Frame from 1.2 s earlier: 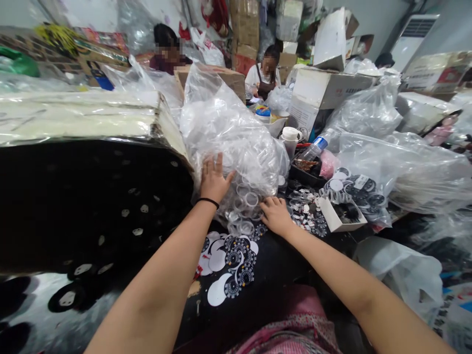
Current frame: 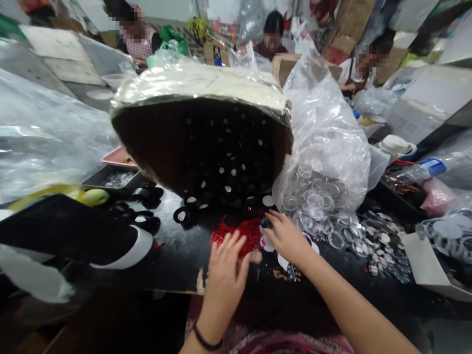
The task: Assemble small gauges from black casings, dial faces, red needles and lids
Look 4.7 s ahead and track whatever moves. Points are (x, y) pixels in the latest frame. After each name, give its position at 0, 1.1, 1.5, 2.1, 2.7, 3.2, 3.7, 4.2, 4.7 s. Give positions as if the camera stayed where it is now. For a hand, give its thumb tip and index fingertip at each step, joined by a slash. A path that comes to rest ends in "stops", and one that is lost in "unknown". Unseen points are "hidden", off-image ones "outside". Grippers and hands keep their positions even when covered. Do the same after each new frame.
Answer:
bunch of black casings: (225, 172) (226, 183) (223, 198) (219, 212) stops
round black gauge casing: hidden hidden hidden (162, 239) (169, 236) (258, 278) (243, 252) (294, 269) (272, 262)
black printed dial face: hidden hidden hidden hidden hidden hidden (294, 258) (295, 242) (294, 242)
left hand: (250, 258)/(249, 241) (199, 163)/(194, 159) (196, 178)/(189, 176) (152, 220)/(160, 208) (173, 236)/(166, 222) (258, 292)/(255, 262) (246, 250)/(242, 245) (290, 265)/(291, 257) (263, 254)/(272, 252)

